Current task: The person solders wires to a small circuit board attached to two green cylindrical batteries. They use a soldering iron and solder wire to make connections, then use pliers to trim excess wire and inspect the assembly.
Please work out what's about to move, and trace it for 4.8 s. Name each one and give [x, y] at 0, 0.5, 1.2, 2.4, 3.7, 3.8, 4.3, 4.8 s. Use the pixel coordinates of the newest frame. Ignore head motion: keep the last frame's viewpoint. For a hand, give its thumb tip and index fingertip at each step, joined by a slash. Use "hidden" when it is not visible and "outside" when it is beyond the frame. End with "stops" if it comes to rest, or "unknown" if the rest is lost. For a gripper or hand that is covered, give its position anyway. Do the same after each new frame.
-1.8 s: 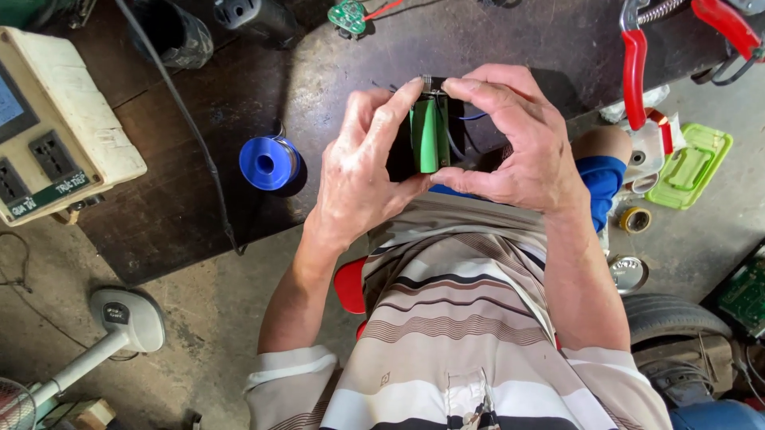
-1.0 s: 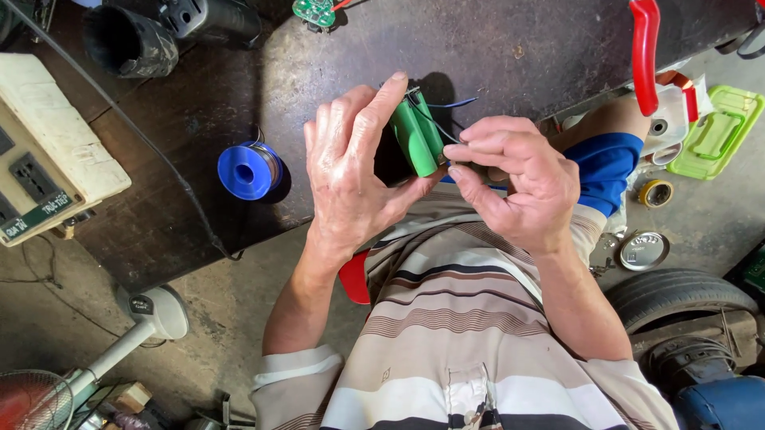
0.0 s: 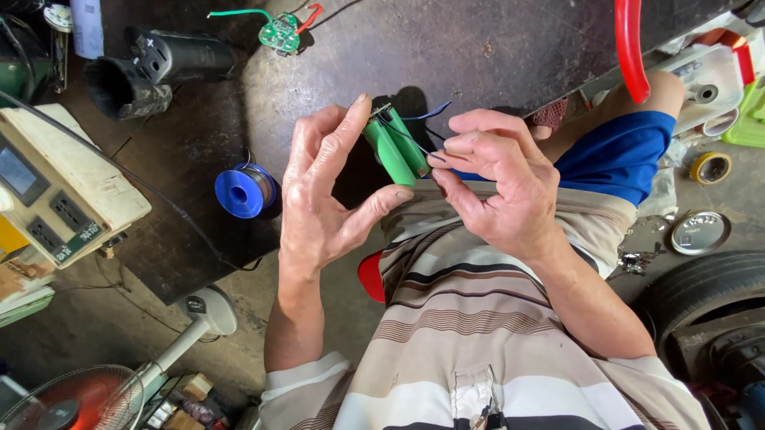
green battery pack with circuit board and wires: [397, 143] [403, 140] [376, 155] [371, 164] [373, 162] [372, 164] [373, 161] [355, 143]
left hand: [405, 191]/[361, 102] [416, 192]/[369, 102] [394, 193]/[333, 146] [384, 178]/[372, 173] [378, 176]/[372, 171] [377, 177]/[374, 171] [377, 174]/[374, 173] [380, 174]/[363, 153]
right hand: [435, 162]/[452, 140] [435, 159]/[450, 150] [412, 163]/[424, 136] [398, 178]/[403, 163] [414, 150]/[422, 149] [409, 154]/[416, 148] [403, 152]/[403, 155] [399, 147]/[402, 147]

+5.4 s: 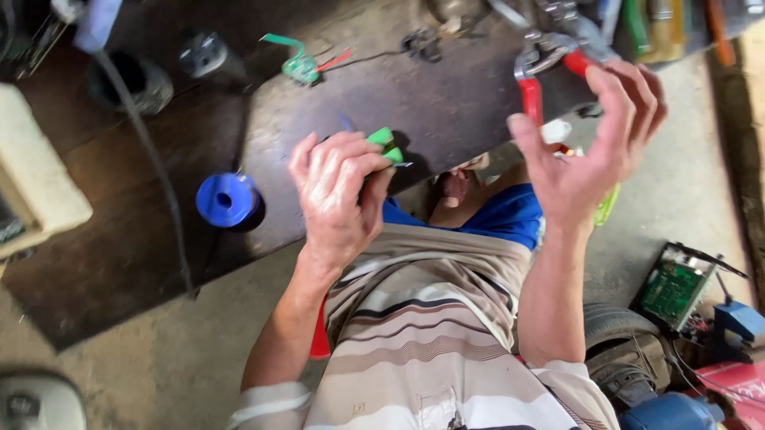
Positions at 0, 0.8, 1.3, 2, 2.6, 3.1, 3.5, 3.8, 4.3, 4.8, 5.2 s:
red-handled snips: [550, 57] [532, 94] [440, 234] [433, 228] [424, 223] [425, 221] [452, 208] [436, 215] stops
right hand: [512, 123]/[576, 79] [523, 139]/[547, 99] [427, 247]/[441, 218] [424, 243]/[435, 218] [413, 236]/[424, 210] [416, 234]/[426, 215] [441, 223]/[460, 200] [424, 229]/[448, 201] [423, 226]/[444, 200] [425, 220]/[447, 198] [427, 216]/[448, 197]

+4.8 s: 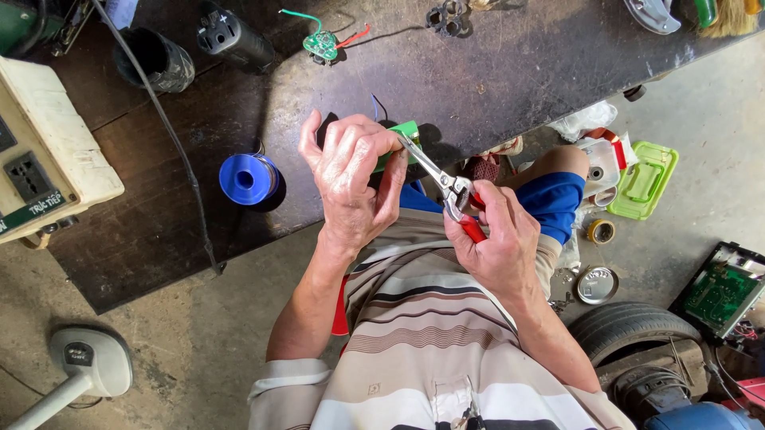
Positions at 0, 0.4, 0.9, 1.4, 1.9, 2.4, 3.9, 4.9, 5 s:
green battery pack with circuit board and wires: [396, 141] [396, 137] [396, 137] [383, 147] [375, 146] [378, 150] [381, 146] [386, 164] [386, 164]
red-handled snips: [460, 199] [461, 197] [457, 196] outside [593, 50] stops
left hand: [402, 146]/[404, 149] [400, 144]/[403, 147] [393, 141]/[399, 147] [376, 146]/[384, 153] [384, 164]/[355, 119] [343, 174]/[342, 145] [353, 174]/[324, 137] [370, 189]/[348, 151] [371, 189]/[349, 151]
right hand: [448, 207]/[473, 185] [451, 203]/[474, 184] [447, 201]/[470, 182] [725, 197]/[716, 191] [557, 67]/[615, 38] [396, 172]/[406, 106] [410, 144]/[410, 118] [396, 162]/[400, 130] [395, 162]/[399, 130]

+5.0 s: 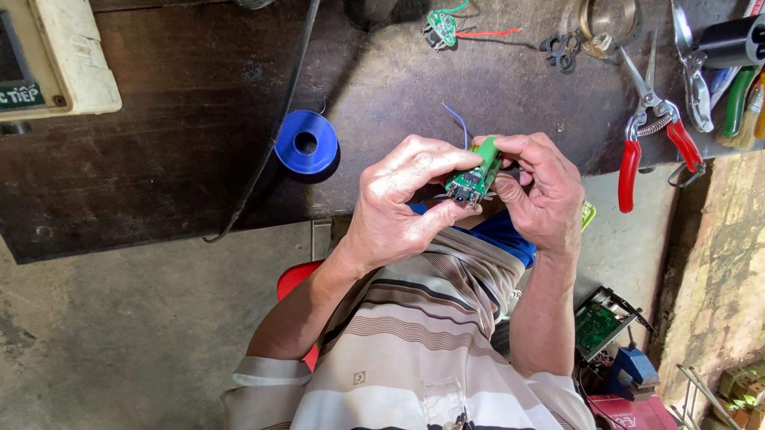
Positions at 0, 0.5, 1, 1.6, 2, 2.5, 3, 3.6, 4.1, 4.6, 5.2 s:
green battery pack with circuit board and wires: [476, 174] [463, 160] [456, 157] stops
blue spool of solder wire: [306, 143] [306, 143] [306, 143] [306, 143] [306, 143] [306, 143] [309, 139] [408, 232] [479, 260] [428, 256] [455, 198]
blue and grey soldering iron: hidden hidden hidden hidden hidden hidden hidden [583, 192] [571, 180] [603, 194] [532, 204]
left hand: [480, 203]/[477, 157] [450, 183]/[451, 139] [435, 177]/[444, 132] [457, 169]/[457, 125] [441, 203]/[439, 159] [203, 178]/[209, 177] [340, 167]/[310, 95] [418, 246]/[432, 212] [499, 274]/[510, 233] [470, 242]/[478, 254] [494, 168]/[491, 176]
right hand: [483, 175]/[492, 143] [474, 173]/[496, 138] [469, 168]/[501, 129] [467, 181]/[498, 141] [523, 194]/[543, 148] outside outside/[644, 31] [654, 250]/[613, 246] [521, 265]/[586, 258] [589, 276]/[603, 268] [582, 230]/[561, 221]

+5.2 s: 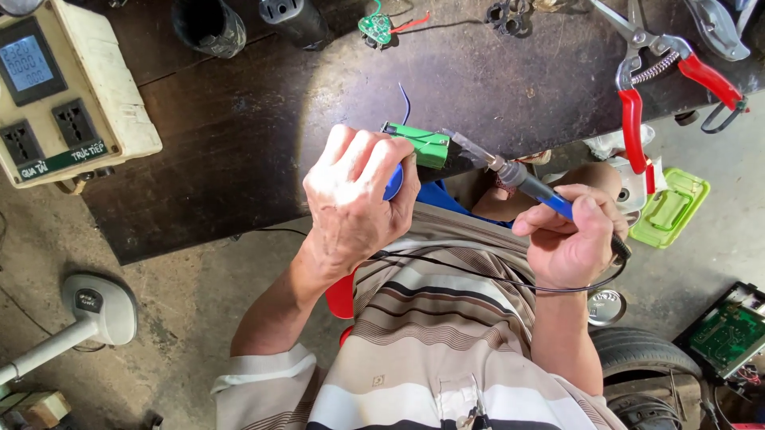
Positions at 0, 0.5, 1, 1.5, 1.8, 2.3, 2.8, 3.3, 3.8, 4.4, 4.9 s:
blue spool of solder wire: [392, 182] [401, 176] [397, 176] [394, 171] [394, 172] [398, 172] [400, 172] [396, 173] [395, 169] stops
blue and grey soldering iron: [525, 182] [516, 182] [519, 192] [506, 204] [504, 204] [505, 205] [505, 210] [504, 210] [501, 206] stops
left hand: [404, 147]/[404, 155] [402, 149]/[417, 145] [403, 145]/[410, 147] [403, 140]/[412, 143] [403, 139]/[412, 142] [408, 139]/[416, 145] [409, 138]/[419, 142] [409, 142]/[413, 149] [409, 137]/[412, 143] [410, 134]/[415, 142] [413, 131]/[416, 138]
right hand: [585, 202]/[559, 195] [572, 200]/[547, 196] [563, 226]/[552, 211] [542, 238]/[536, 227] [539, 238]/[536, 231] [542, 239]/[539, 234] [538, 246]/[535, 237] [541, 248]/[537, 239] [534, 244]/[531, 234] stops

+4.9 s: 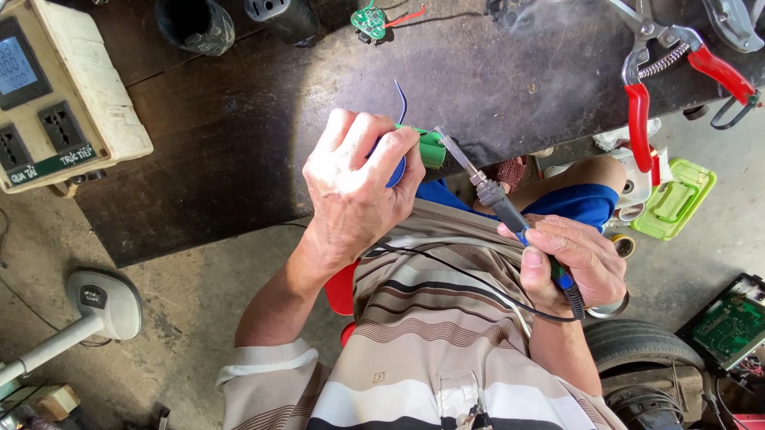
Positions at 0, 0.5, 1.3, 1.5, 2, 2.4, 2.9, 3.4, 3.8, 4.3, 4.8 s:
blue and grey soldering iron: [501, 203] [541, 185] [516, 180] [517, 179] [513, 179] [511, 179] [510, 180] [506, 183] [503, 185] [506, 177] [505, 178]
left hand: [408, 131]/[411, 138] [405, 136]/[411, 141] [407, 136]/[414, 142] [407, 135]/[412, 143] [408, 134]/[415, 140] [408, 134]/[415, 139] [409, 136]/[418, 142] [404, 139]/[416, 146] [408, 148]/[417, 155] [408, 140]/[417, 146] [410, 139]/[419, 146]
right hand: [535, 243]/[532, 236] [591, 214]/[570, 207] [564, 191]/[547, 196] [564, 189]/[548, 195] [560, 189]/[545, 191] [559, 188]/[544, 186] [558, 187]/[541, 188] [554, 188]/[537, 189] [552, 189]/[535, 192] [554, 185]/[536, 184] [554, 184]/[534, 184]

